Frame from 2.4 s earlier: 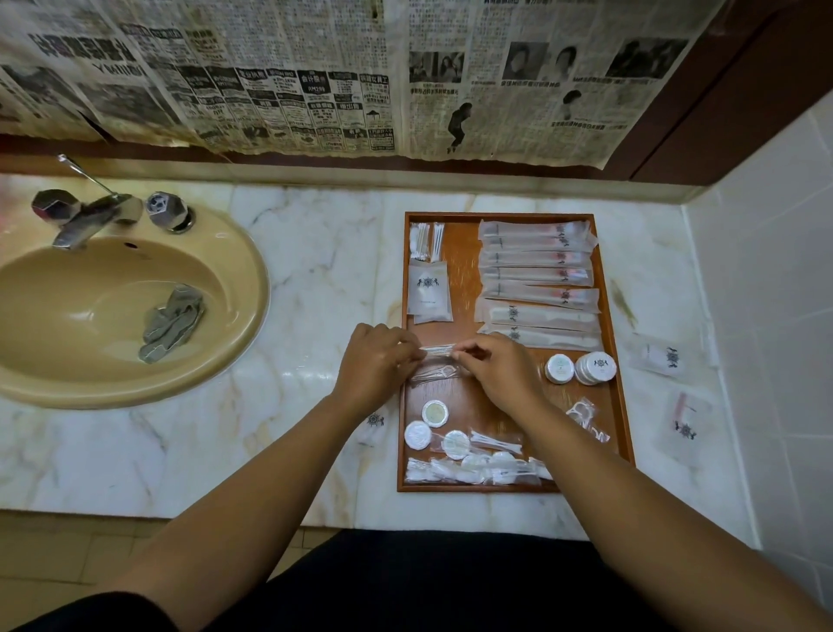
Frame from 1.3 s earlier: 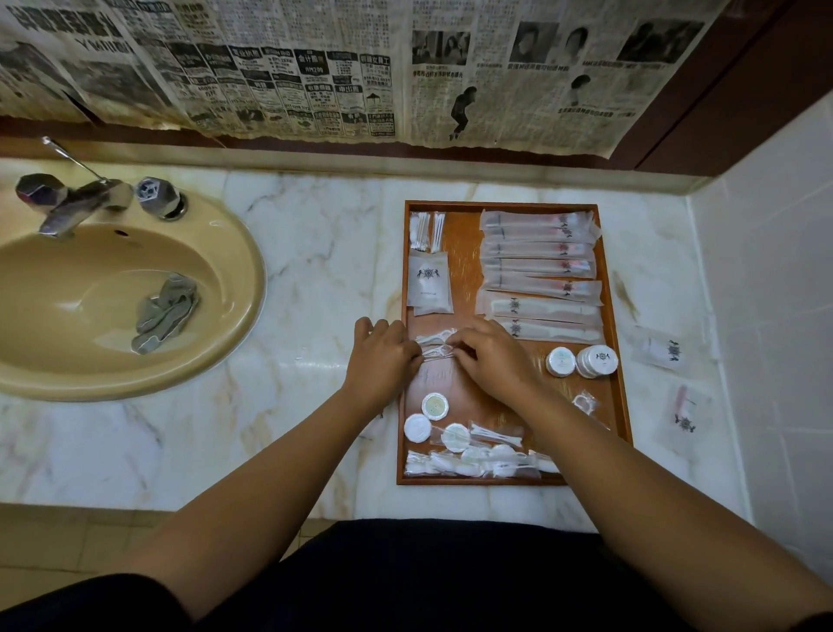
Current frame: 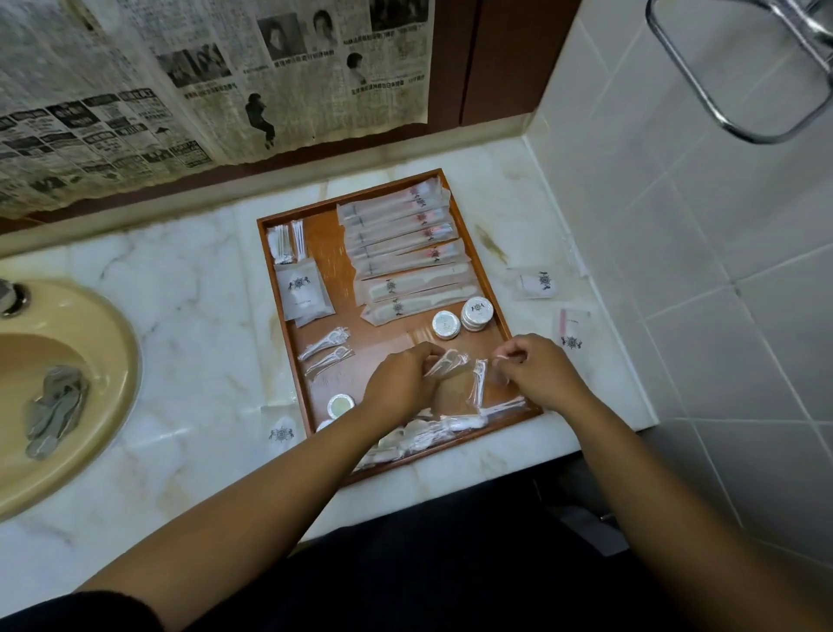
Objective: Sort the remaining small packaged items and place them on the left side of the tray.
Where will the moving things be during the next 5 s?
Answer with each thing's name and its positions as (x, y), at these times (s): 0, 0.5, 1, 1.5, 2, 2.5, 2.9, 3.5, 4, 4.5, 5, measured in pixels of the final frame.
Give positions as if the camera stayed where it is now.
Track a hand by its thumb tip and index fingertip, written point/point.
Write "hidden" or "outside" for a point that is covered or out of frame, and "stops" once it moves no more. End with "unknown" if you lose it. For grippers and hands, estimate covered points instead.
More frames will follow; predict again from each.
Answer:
wrapped white floss pick: (445, 364) (421, 361) (424, 358) (333, 360) (306, 345) (309, 345) (308, 346) (308, 346) (308, 346) hidden hidden
wrapped white floss pick: (479, 381) (478, 389) (481, 388) (400, 351) (338, 330) (332, 327) (333, 331) (315, 356) stops
left hand: (446, 365)/(442, 360) (424, 361)/(412, 376) (425, 361)/(417, 372) (332, 368)/(334, 375) (305, 354)/(307, 344) (297, 354)/(298, 353) (294, 352)/(294, 346) (312, 364)/(313, 354) (299, 374)/(304, 371) (307, 374)/(298, 373) (301, 373)/(301, 372)
right hand: (499, 358)/(497, 357) (492, 392)/(468, 368) (499, 383)/(495, 383) (401, 355)/(416, 361) (335, 338)/(362, 346) (338, 331)/(351, 329) (351, 326)/(345, 332) (332, 357)/(335, 344) (337, 352)/(337, 348) (336, 348)/(337, 342) (321, 338)/(320, 334)

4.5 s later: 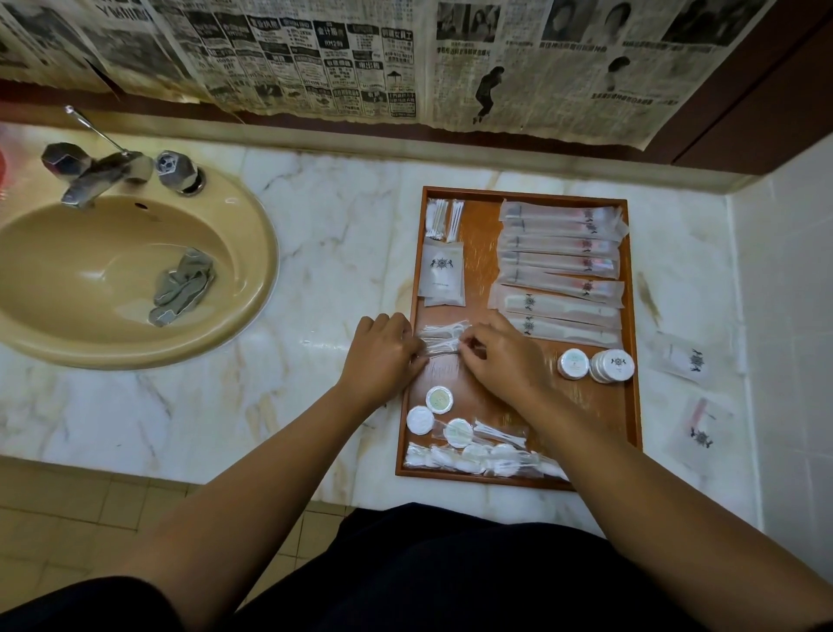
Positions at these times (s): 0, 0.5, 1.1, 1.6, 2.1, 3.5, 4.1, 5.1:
small round white container: (439, 399) (439, 399) (439, 399) (439, 399) (439, 399) (514, 357) (574, 360) hidden
small round white container: (420, 420) (420, 420) (420, 420) (420, 420) (420, 420) (452, 368) (511, 352) (580, 361)
left hand: (424, 356)/(413, 350) (417, 352)/(416, 350) (420, 349)/(418, 341) (429, 346)/(428, 338) (371, 357)/(379, 349) (453, 368)/(449, 380) (528, 374)/(516, 338) (600, 385)/(579, 352)
right hand: (462, 344)/(462, 337) (449, 327)/(447, 322) (487, 317)/(475, 311) (469, 344)/(471, 337) (470, 358)/(459, 350) (525, 366)/(524, 355) (603, 361)/(606, 362) (653, 390)/(665, 382)

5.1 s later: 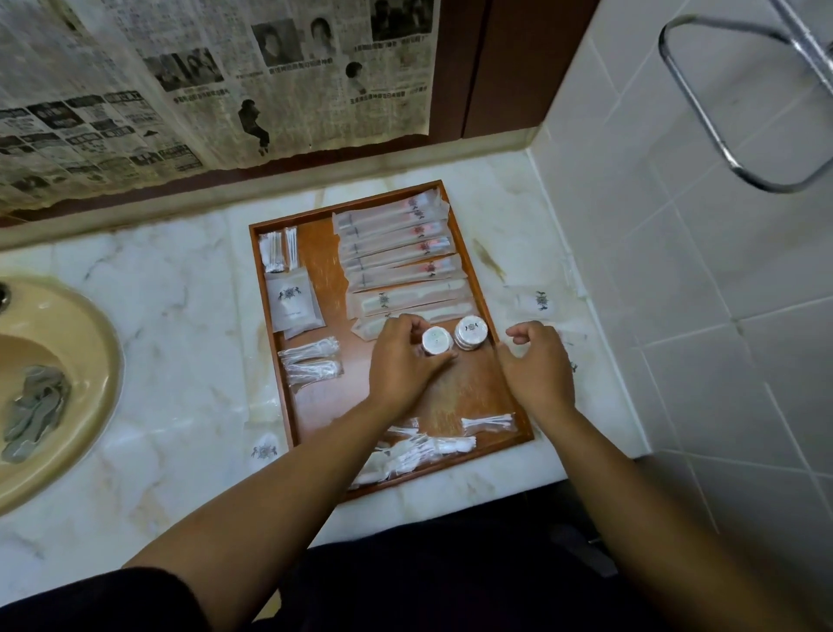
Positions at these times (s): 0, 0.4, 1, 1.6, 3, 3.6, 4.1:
frosted white sachet with logo: (531, 302) (531, 302) (533, 302) (535, 312) (294, 296) stops
frosted sachet with pink contents: (573, 357) (573, 357) (568, 346) (561, 350) (362, 309) (355, 314) (338, 356)
left hand: (456, 356)/(428, 333) (459, 348)/(434, 332) (520, 297)/(516, 283) (521, 301)/(523, 294) (278, 282)/(267, 292) (278, 295)/(267, 291) (269, 333)/(266, 322)
right hand: (502, 342)/(510, 331) (508, 365)/(502, 357) (550, 352)/(580, 338) (554, 362)/(571, 350) (368, 290)/(369, 290) (363, 311)/(365, 281) (354, 339)/(353, 330)

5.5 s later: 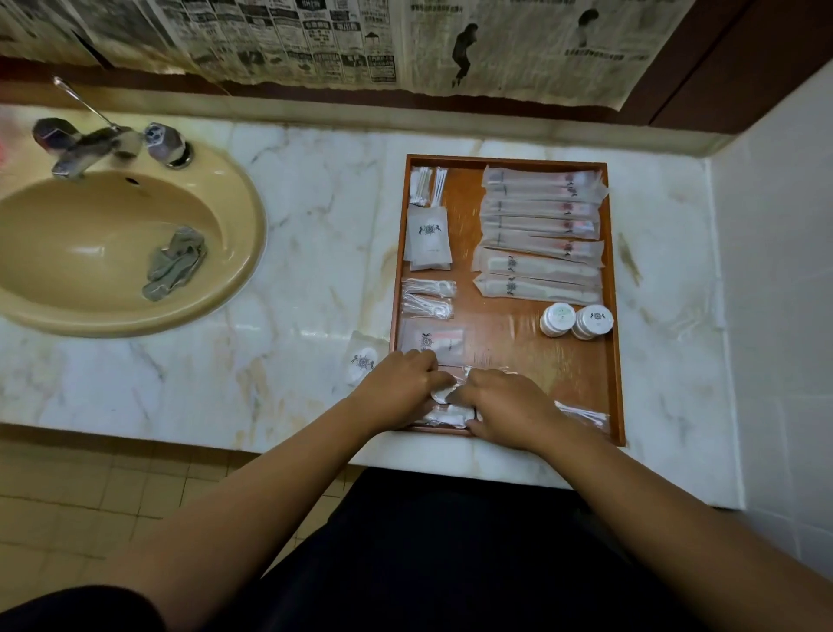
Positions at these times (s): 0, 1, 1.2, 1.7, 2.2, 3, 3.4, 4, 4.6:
small round white container: (442, 390) (441, 394) (436, 393) (469, 337) (523, 304) (568, 318) (568, 318) hidden hidden
small round white container: hidden (484, 413) (487, 409) (539, 345) (570, 311) hidden hidden hidden hidden
left hand: (427, 400)/(446, 383) (440, 403)/(451, 377) (436, 408)/(441, 378) (479, 357)/(476, 317) (530, 320)/(525, 289) (558, 327)/(593, 299) (560, 326)/(599, 300) (712, 332)/(675, 312) (651, 312)/(657, 318)
right hand: (465, 415)/(443, 392) (475, 422)/(459, 395) (472, 419)/(471, 406) (547, 351)/(554, 344) (582, 311)/(582, 309) (634, 347)/(633, 346) (627, 371)/(622, 369) (727, 315)/(724, 298) (715, 356)/(712, 357)

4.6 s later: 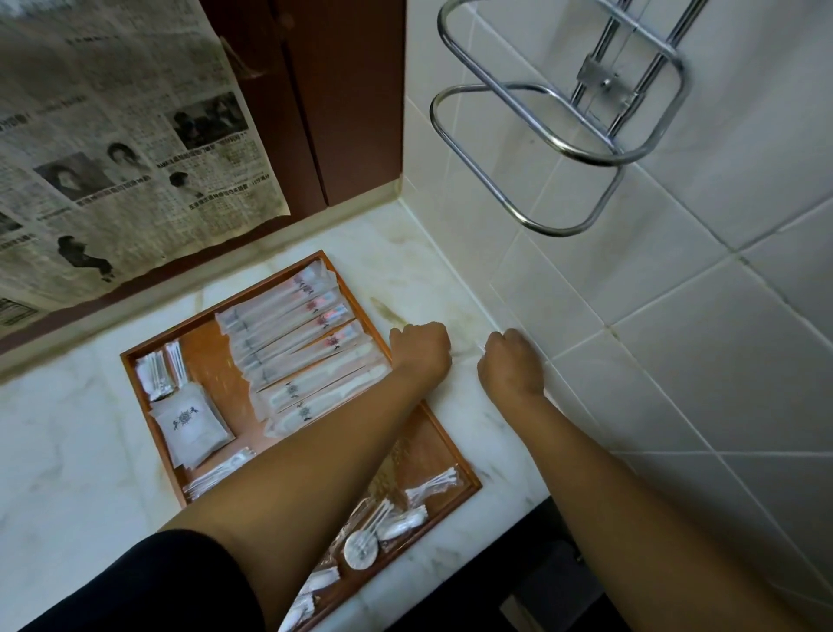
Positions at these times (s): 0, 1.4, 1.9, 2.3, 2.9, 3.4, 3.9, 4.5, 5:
clear packet of cotton swabs: hidden (347, 393) (260, 458) (245, 453) (246, 453) (241, 474) (238, 434) (183, 360) (179, 364)
wrapped white floss pick: hidden (186, 446) (151, 520) (115, 537) (160, 507) (190, 517) (143, 488) (135, 460) (140, 480)
left hand: (431, 350)/(441, 351) (188, 463)/(195, 478) (167, 545)/(174, 535) (145, 562)/(142, 564) (185, 510)/(186, 528) (194, 514)/(187, 528) (131, 503)/(153, 517) (130, 465)/(150, 489) (145, 472)/(154, 491)
right hand: (496, 354)/(496, 355) (344, 407)/(337, 394) (250, 484)/(252, 482) (226, 470)/(235, 481) (233, 479)/(232, 471) (223, 502)/(236, 487) (235, 424)/(222, 420) (188, 352)/(179, 351) (167, 384)/(175, 385)

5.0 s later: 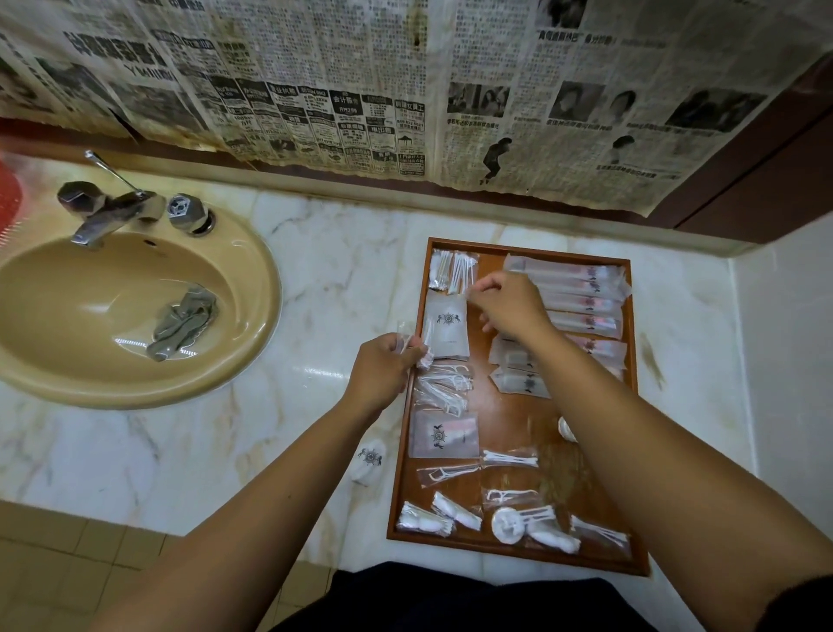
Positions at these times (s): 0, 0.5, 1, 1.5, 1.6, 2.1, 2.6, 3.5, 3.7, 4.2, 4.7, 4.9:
wrapped white floss pick: (415, 345) (433, 383) (445, 376) (432, 369) (431, 367) (440, 376) (438, 386) (437, 387) (438, 392) (437, 395) (439, 387) (441, 386)
left hand: (423, 342)/(417, 359) (437, 396)/(438, 395) (446, 371)/(446, 396) (421, 370)/(398, 389) (421, 361)/(411, 376) (427, 374)/(419, 371) (430, 397)/(424, 383) (419, 400)/(426, 371) (421, 399)/(427, 374) (414, 393)/(417, 385) (410, 382)/(415, 373) (370, 399)/(373, 390)
right hand: (470, 289)/(471, 294) (464, 399)/(467, 395) (453, 395)/(457, 390) (471, 362)/(471, 360) (468, 361)/(474, 364) (468, 372)/(466, 375) (458, 386)/(457, 375) (441, 388)/(442, 394) (451, 386)/(446, 399) (460, 395)/(461, 398) (469, 384)/(468, 379) (472, 384)/(471, 374)

